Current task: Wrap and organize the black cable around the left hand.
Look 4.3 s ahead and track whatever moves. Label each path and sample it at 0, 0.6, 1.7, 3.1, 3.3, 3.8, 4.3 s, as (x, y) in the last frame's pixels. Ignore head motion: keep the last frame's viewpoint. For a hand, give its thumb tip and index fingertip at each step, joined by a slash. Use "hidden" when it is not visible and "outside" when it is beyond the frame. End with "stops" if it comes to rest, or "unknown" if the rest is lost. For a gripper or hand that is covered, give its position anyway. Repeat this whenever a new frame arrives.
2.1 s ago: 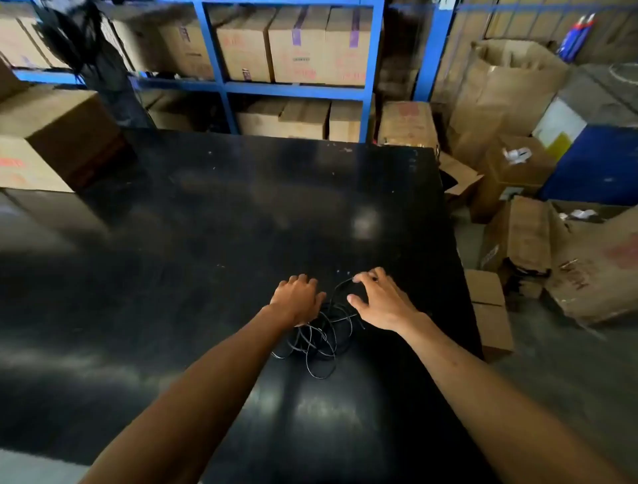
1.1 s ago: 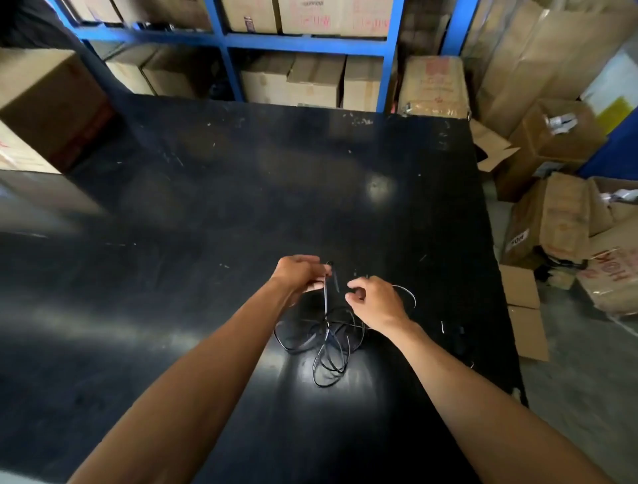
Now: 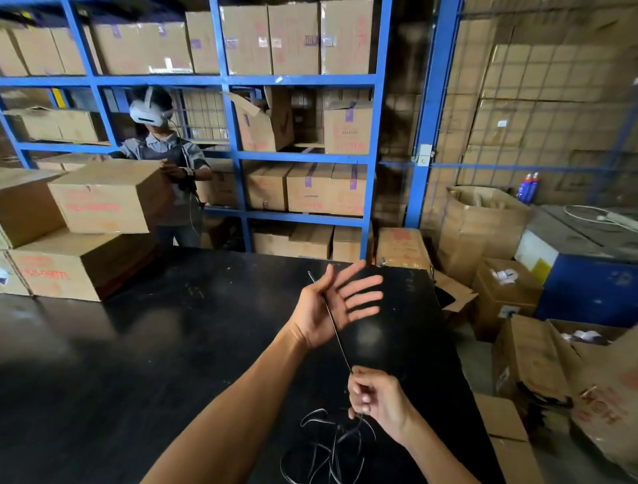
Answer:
black cable: (334, 439) (335, 440) (338, 448) (346, 439) stops
left hand: (334, 269)/(363, 271) (327, 268)/(365, 281) (282, 262)/(306, 259) (332, 330)/(360, 347) (322, 323)/(350, 339) (298, 282)/(324, 284) (309, 277)/(345, 280)
right hand: (353, 381)/(359, 393) (339, 373)/(351, 405) (321, 364)/(316, 385) (358, 316)/(361, 332) (356, 307)/(349, 319) (348, 334)/(332, 340) (329, 362)/(336, 399)

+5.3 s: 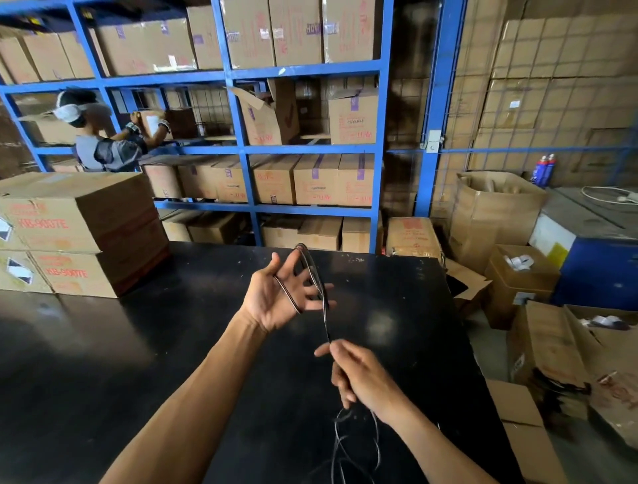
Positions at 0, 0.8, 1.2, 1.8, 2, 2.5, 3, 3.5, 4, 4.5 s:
black cable: (334, 354) (308, 360) (304, 293) (331, 376) (312, 362) (312, 275) (340, 373) (319, 297) (332, 279) (336, 371)
left hand: (289, 253)/(318, 250) (312, 308)/(341, 330) (270, 247)/(302, 249) (337, 312)/(370, 347) (318, 313)/(338, 341) (272, 244)/(304, 240) (345, 313)/(376, 349) (285, 261)/(315, 268) (303, 247)/(339, 251) (351, 319)/(372, 360)
right hand: (332, 342)/(317, 356) (333, 311)/(343, 312) (327, 334)/(311, 327) (351, 325)/(357, 325) (360, 305)/(367, 299) (326, 358)/(325, 374) (362, 325)/(360, 330) (363, 344)/(344, 337) (353, 365)/(342, 379) (371, 319)/(364, 327)

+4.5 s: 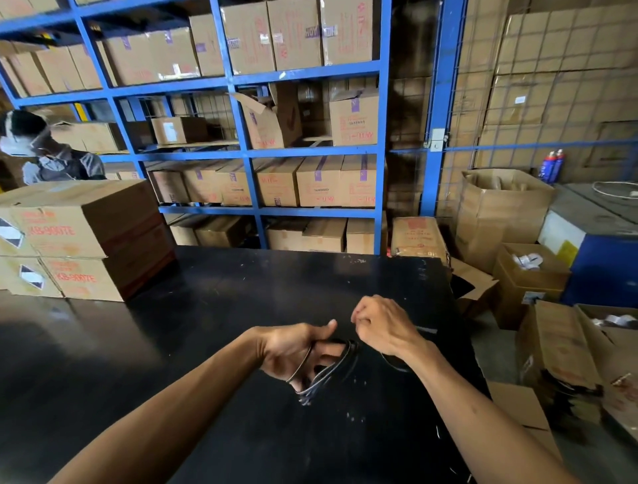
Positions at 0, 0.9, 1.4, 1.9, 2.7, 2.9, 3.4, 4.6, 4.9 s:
black cable: (325, 373) (316, 289) (324, 287) (301, 251) (301, 246) (300, 243) (307, 248) (316, 284) (326, 317)
left hand: (339, 321)/(359, 362) (298, 258)/(330, 272) (306, 254)/(337, 266) (272, 231)/(304, 229) (273, 227)/(309, 221) (273, 225)/(309, 219) (280, 228)/(316, 224) (291, 259)/(327, 261) (307, 274)/(345, 279)
right hand: (362, 321)/(356, 329) (347, 270)/(358, 250) (349, 270)/(347, 262) (344, 355)/(342, 370) (348, 338)/(344, 361) (352, 333)/(344, 341) (349, 340)/(346, 356) (334, 340)/(324, 354) (350, 329)/(356, 338)

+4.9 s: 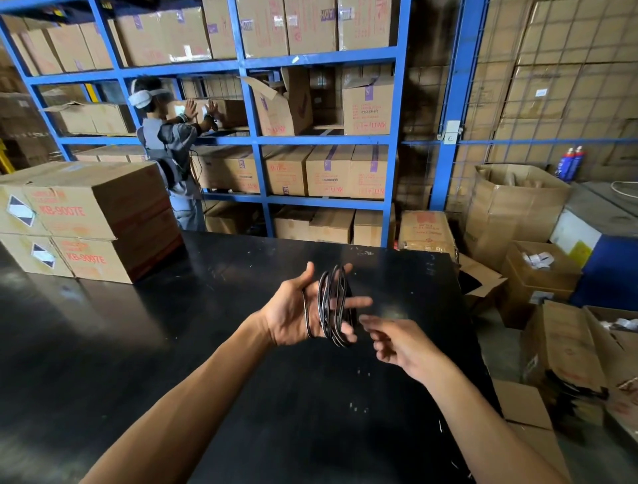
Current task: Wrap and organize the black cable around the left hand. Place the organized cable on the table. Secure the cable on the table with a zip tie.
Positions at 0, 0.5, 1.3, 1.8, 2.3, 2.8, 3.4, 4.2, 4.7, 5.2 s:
black cable: (335, 307) (345, 320) (344, 342) (355, 362) (386, 396) (388, 401) (398, 403) (386, 392) (382, 397) (389, 343)
black cable tie: hidden hidden hidden hidden hidden (449, 425) (401, 372) (386, 364) (380, 369) (386, 321)
left hand: (318, 263)/(356, 271) (315, 275)/(337, 316) (323, 314)/(330, 336) (345, 334)/(353, 342) (382, 374)/(381, 378) (380, 379)/(380, 382) (396, 377)/(394, 379) (378, 365)/(377, 368) (376, 361)/(379, 365) (377, 315)/(380, 325)
right hand: (358, 321)/(364, 330) (369, 300)/(353, 301) (364, 321)/(350, 338) (366, 342)/(359, 337) (394, 373)/(386, 373) (456, 394)/(468, 408) (406, 374)/(397, 368) (386, 360)/(388, 348) (383, 372)/(380, 353) (390, 331)/(401, 306)

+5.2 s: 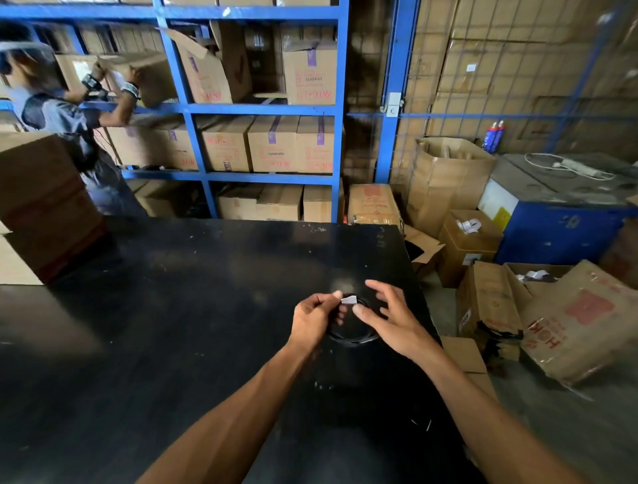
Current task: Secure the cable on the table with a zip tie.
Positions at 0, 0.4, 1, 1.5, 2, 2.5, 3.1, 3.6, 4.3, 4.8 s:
black cable: (353, 321) (361, 308) (366, 326) (364, 335) (369, 337) (365, 365) (370, 401) (379, 407) (370, 397) (370, 389)
black cable tie: (349, 300) (351, 295) (356, 316) (362, 351) (363, 352) (355, 377) (357, 406) (362, 407) (359, 398) (357, 391)
black cable tie: (421, 423) (421, 423) (421, 423) (421, 423) (421, 423) (421, 423) (399, 397) (382, 376) (366, 378) (371, 363)
left hand: (339, 295)/(343, 304) (342, 302)/(341, 298) (363, 331)/(370, 326) (345, 311)/(359, 309) (350, 324)/(358, 332) (341, 354)/(342, 357) (350, 384)/(349, 392) (365, 379)/(370, 387) (359, 375)/(358, 385) (363, 368)/(369, 361)
right hand: (354, 310)/(363, 283) (370, 295)/(371, 284) (375, 305)/(371, 309) (377, 313)/(367, 303) (384, 313)/(371, 309) (409, 352)/(403, 353) (408, 395)/(408, 396) (385, 375)/(378, 384) (374, 389)/(364, 367) (374, 361)/(374, 350)

